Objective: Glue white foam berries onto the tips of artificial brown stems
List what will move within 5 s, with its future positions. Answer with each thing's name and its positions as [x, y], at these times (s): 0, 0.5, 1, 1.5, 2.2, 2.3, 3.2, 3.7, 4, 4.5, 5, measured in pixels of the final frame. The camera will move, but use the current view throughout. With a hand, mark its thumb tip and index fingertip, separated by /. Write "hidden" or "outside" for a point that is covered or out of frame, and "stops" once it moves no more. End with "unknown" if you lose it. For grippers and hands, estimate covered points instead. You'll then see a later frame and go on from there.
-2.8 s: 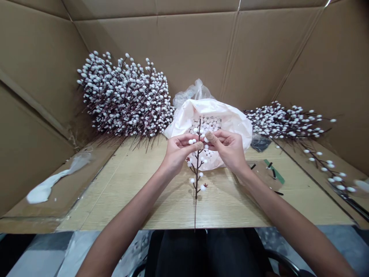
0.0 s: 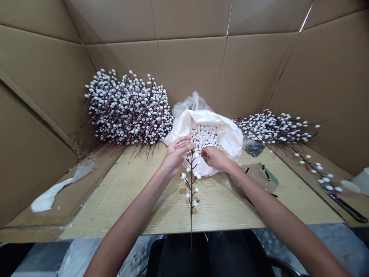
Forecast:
brown stem with many white berries: [191, 185] [192, 186] [191, 186] [191, 186] [191, 187] [190, 187] [187, 188] [186, 185] [177, 178] [168, 173] [134, 116]
white foam berry: hidden [205, 144] [207, 142] [209, 142] [206, 145] [205, 146] [202, 148] [199, 142] [178, 130] [152, 125] [121, 69]
left hand: [197, 146]/[190, 140] [201, 149]/[191, 143] [203, 152]/[190, 148] [205, 153]/[194, 146] [206, 154]/[189, 147] [205, 154]/[188, 147] [204, 153]/[185, 145] [198, 147]/[178, 143] [179, 137]/[161, 137] [159, 130]/[149, 137] [149, 137]/[154, 142]
right hand: [207, 159]/[202, 158] [203, 145]/[205, 145] [209, 143]/[207, 140] [210, 138]/[208, 142] [206, 143]/[205, 145] [206, 144]/[205, 146] [202, 148]/[201, 147] [216, 132]/[202, 137] [200, 194]/[192, 184] [169, 212]/[180, 206] [137, 141]/[146, 144]

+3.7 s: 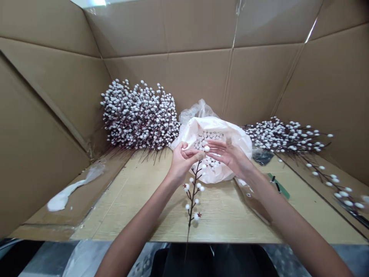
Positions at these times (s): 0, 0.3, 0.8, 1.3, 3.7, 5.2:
brown stem with many white berries: [194, 191] [186, 183] [176, 178] [147, 123] hidden hidden
white foam berry: [207, 148] [187, 137] [162, 131] [138, 81] hidden hidden
left hand: [207, 154]/[187, 149] [188, 143]/[170, 143] [168, 136]/[158, 142] [158, 142]/[163, 146] [169, 145]/[169, 150] [176, 148]/[176, 156]
right hand: [225, 140]/[210, 143] [208, 201]/[199, 191] [177, 218]/[187, 212] [149, 146]/[156, 149] [293, 113]/[264, 109] [291, 135]/[289, 134]

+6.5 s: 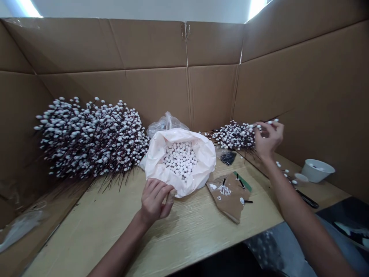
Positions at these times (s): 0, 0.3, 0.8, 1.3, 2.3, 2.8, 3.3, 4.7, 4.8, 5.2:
brown stem with a few white berries: [259, 129] [247, 108] [187, 149] [178, 156] [181, 153] stops
left hand: [171, 190]/[175, 193] [178, 189]/[180, 184] [189, 192]/[191, 187] [187, 189]/[187, 186] stops
right hand: [257, 128]/[257, 123] [238, 122]/[242, 123] [182, 142]/[187, 145] [213, 137]/[209, 137] [235, 139]/[232, 139] [234, 142]/[230, 142] [232, 144]/[230, 143] [229, 146]/[227, 144] stops

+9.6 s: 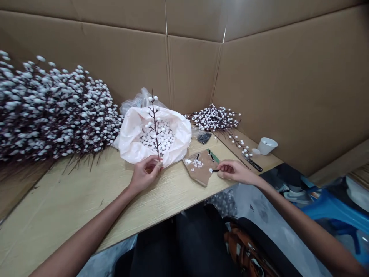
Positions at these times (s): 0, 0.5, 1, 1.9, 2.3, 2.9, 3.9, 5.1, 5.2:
small black glue applicator stick: [216, 171] [217, 167] [207, 146] [159, 143] [159, 143] [169, 130] [168, 126] [170, 123] [173, 121]
right hand: [218, 172]/[217, 172] [219, 167]/[221, 170] [209, 151]/[209, 147] [164, 142]/[163, 143] [165, 143]/[163, 143] [173, 131]/[174, 130] [171, 127]/[173, 128] [175, 125]/[175, 124] [176, 124]/[177, 121]

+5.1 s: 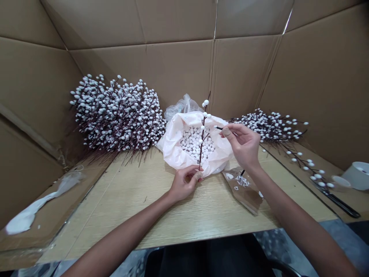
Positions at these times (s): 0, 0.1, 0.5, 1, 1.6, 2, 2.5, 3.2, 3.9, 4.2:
brown stem with a few white berries: [203, 132] [204, 131] [209, 133] stops
small black glue applicator stick: [220, 129] [223, 126] [230, 120] stops
right hand: [224, 131]/[224, 129] [226, 129]/[227, 126] [232, 124]/[234, 121] [232, 124]/[234, 120] [234, 124]/[236, 120] [232, 126]/[234, 121] [231, 125]/[234, 121] [232, 127]/[234, 121] stops

